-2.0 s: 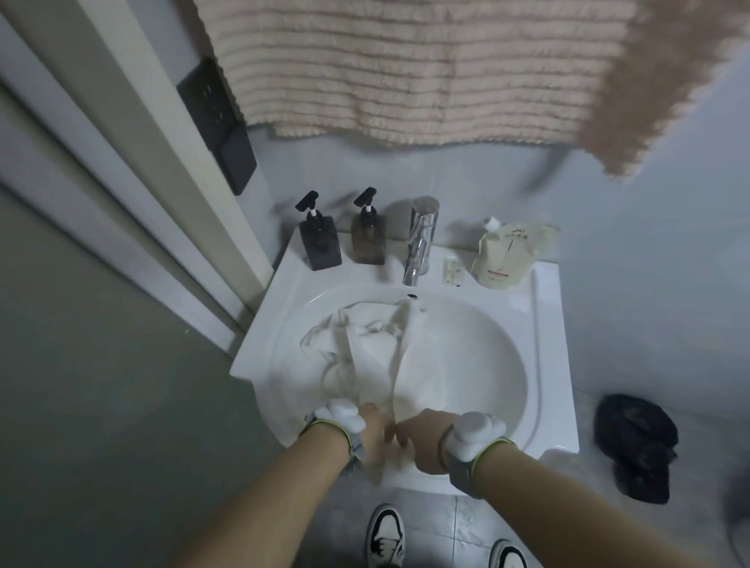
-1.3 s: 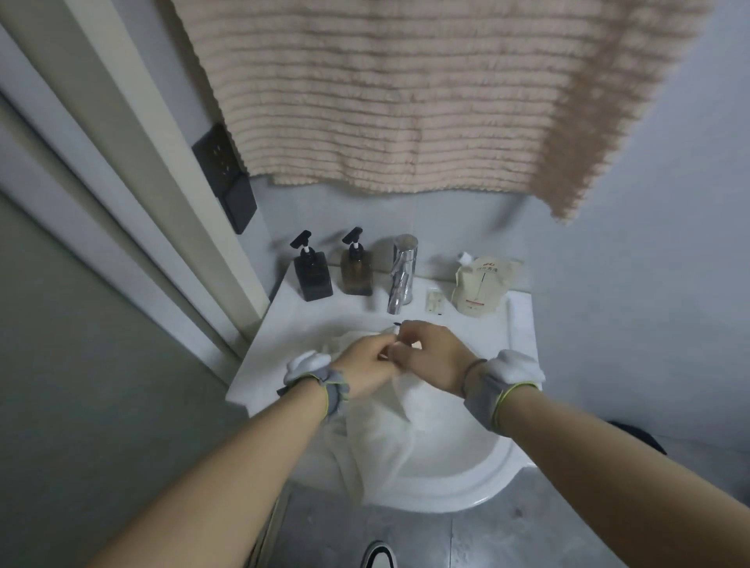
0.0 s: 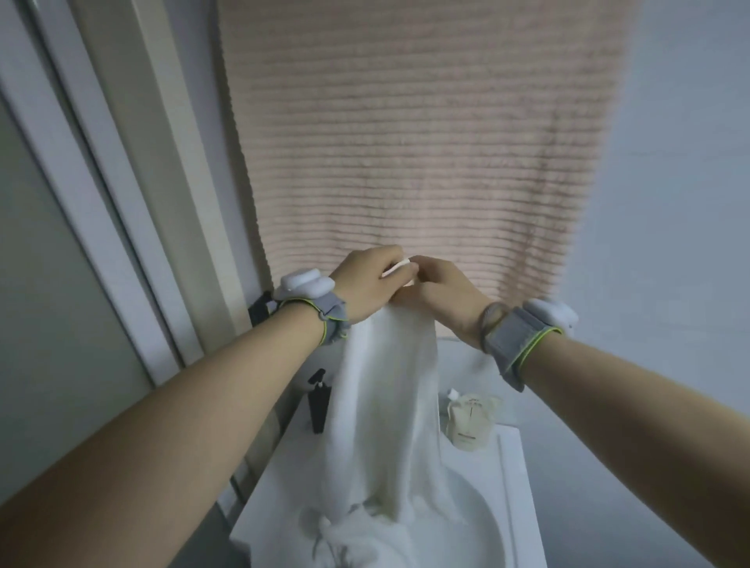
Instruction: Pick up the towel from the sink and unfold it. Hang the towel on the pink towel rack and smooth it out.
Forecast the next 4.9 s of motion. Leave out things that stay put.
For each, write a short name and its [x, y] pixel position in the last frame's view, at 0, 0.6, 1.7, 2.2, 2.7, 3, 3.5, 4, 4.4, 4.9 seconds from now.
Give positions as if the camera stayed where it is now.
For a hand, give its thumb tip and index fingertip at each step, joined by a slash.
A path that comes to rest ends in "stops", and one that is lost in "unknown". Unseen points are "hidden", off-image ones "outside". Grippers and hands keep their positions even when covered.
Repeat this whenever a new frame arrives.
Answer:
plain white towel: [387, 410] [448, 392] [509, 360] [582, 378] outside outside hidden hidden hidden hidden
left hand: [415, 267]/[394, 284] [410, 289]/[395, 289] [402, 181]/[399, 179] [475, 191]/[485, 162] outside outside outside outside outside outside
right hand: [395, 289]/[391, 286] [492, 255]/[480, 268] [729, 193]/[702, 193] outside outside unknown

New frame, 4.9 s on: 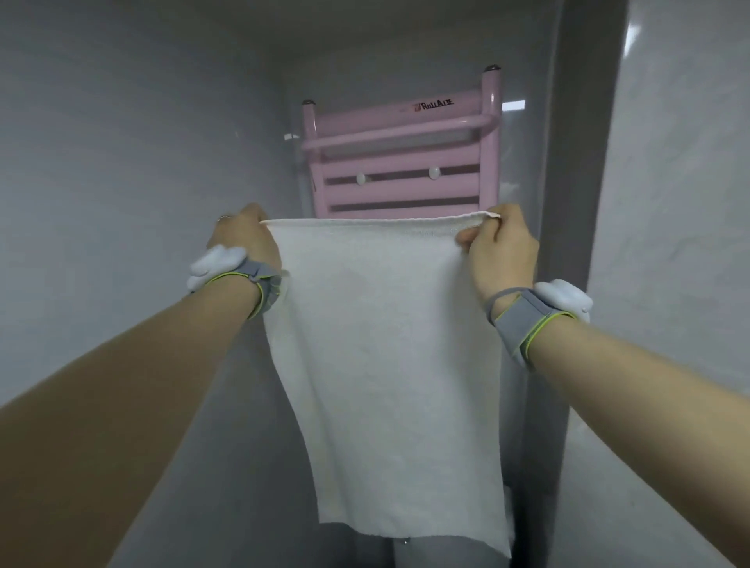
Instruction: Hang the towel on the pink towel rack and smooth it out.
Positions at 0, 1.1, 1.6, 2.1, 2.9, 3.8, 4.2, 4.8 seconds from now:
plain white towel: [393, 375] [404, 302] [407, 313] [392, 310] [394, 312] [391, 305] [391, 315] [396, 312]
left hand: [254, 231]/[262, 227] [338, 212]/[341, 216] [371, 211]/[363, 222] [390, 230]/[380, 251] [394, 231]/[382, 252] [386, 220]/[380, 227] [396, 231]/[383, 251] [401, 233]/[400, 243]
right hand: [496, 225]/[482, 217] [448, 221]/[461, 220] [444, 235]/[451, 240] [391, 225]/[403, 236] [403, 233]/[410, 246] [394, 236]/[400, 242] [404, 226]/[412, 238] [409, 230]/[422, 243]

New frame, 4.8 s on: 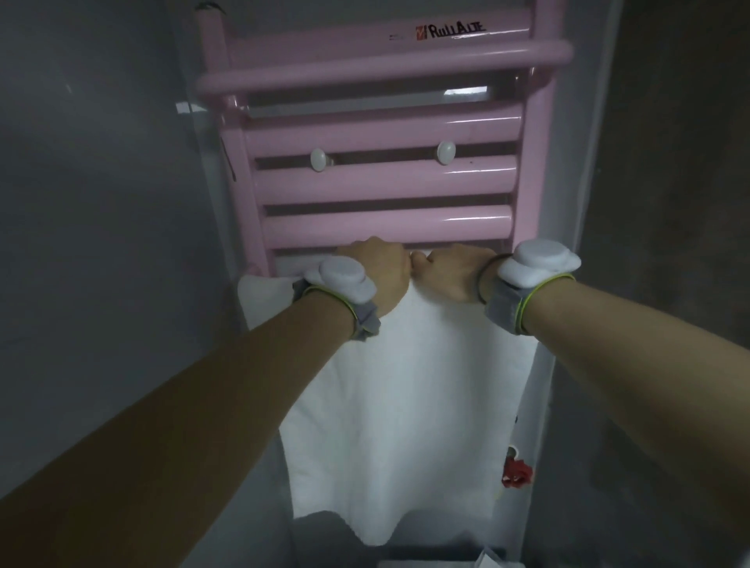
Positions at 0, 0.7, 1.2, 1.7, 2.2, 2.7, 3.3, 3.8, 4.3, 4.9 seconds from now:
plain white towel: [398, 396] [398, 393] [420, 394] [414, 394] [417, 393] [411, 393] [404, 396] [400, 395] [403, 395] [400, 388]
left hand: [400, 257]/[395, 273] [454, 233]/[442, 247] [488, 255]/[452, 287] [488, 255]/[444, 290] [486, 254]/[446, 293] [488, 253]/[444, 287] [268, 239]/[261, 244] [279, 365]/[279, 369] [291, 375]/[302, 378] [284, 400]/[295, 399]
right hand: [411, 251]/[426, 269] [469, 237]/[477, 252] [550, 261]/[529, 269] [524, 344]/[528, 347] [500, 375]/[489, 351] [474, 366]/[476, 363] [480, 378]/[471, 378] [487, 383]/[474, 385] [489, 371]/[485, 367] [514, 394]/[503, 389]

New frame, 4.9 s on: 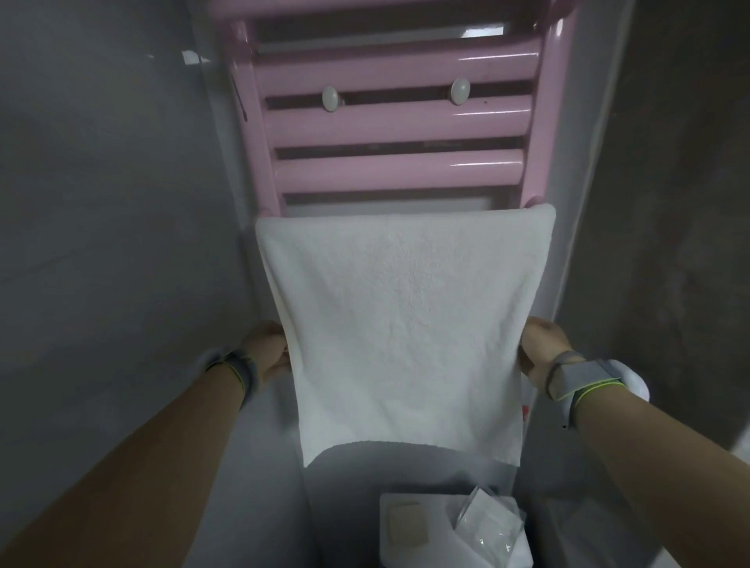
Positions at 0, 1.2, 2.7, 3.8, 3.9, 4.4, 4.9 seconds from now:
plain white towel: [408, 330] [407, 315] [404, 308] [403, 307] [406, 308] [403, 302] [402, 309]
left hand: [298, 340]/[308, 339] [303, 387]/[300, 391] [289, 397]/[285, 402] [280, 411]/[282, 397] [283, 412]/[284, 401] [273, 319]/[259, 315] [376, 209]/[361, 230]
right hand: [516, 338]/[506, 333] [524, 383]/[502, 375] [516, 390]/[511, 404] [522, 399]/[514, 417] [524, 400]/[518, 414] [567, 293]/[569, 285] [408, 215]/[424, 222]

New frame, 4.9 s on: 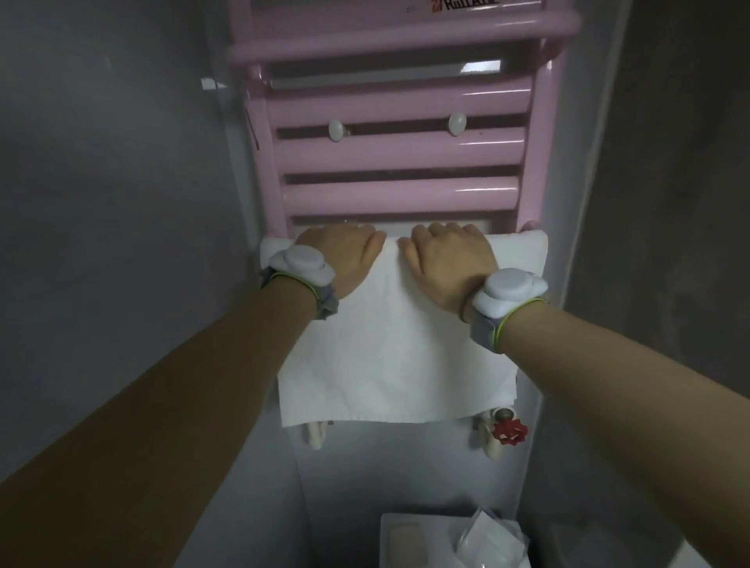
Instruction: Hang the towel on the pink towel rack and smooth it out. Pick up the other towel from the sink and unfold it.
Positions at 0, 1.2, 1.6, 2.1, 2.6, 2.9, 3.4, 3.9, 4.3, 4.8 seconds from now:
plain white towel: [401, 328] [411, 325] [416, 324] [463, 361] [463, 361] [463, 361] hidden hidden hidden hidden
left hand: [376, 233]/[362, 252] [322, 227]/[301, 259] [366, 236]/[354, 254] [333, 260]/[324, 235] [206, 424]/[176, 446] outside unknown
right hand: [406, 239]/[423, 245] [483, 221]/[501, 239] [438, 237]/[467, 247] [386, 257]/[393, 249] [241, 426]/[269, 435] outside unknown

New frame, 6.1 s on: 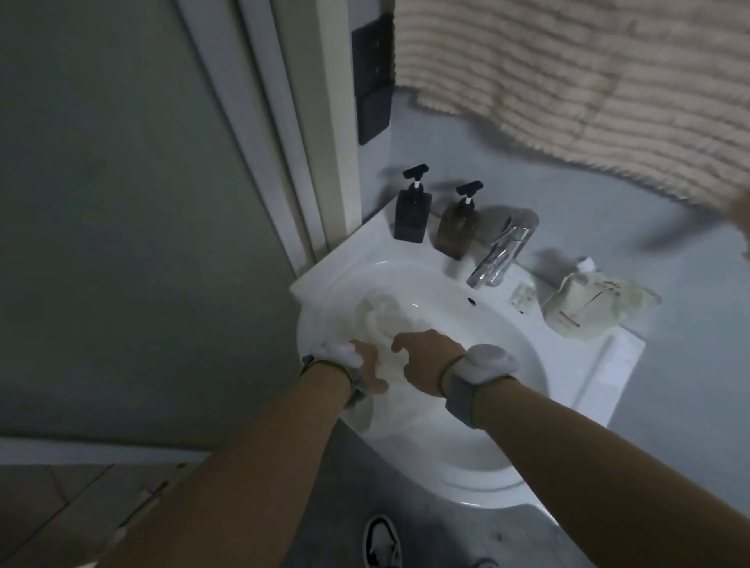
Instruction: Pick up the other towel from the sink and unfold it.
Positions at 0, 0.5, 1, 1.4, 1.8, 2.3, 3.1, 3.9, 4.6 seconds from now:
white towel with blue logo: [391, 357] [391, 347] [404, 387] [405, 354] [435, 328] [478, 261] [499, 264] [435, 254] [478, 274]
right hand: [408, 359]/[391, 339] [397, 381]/[386, 350] [425, 345]/[398, 308] [446, 288]/[441, 278] [511, 211]/[509, 224] [638, 161]/[622, 162] outside [585, 3]/outside outside

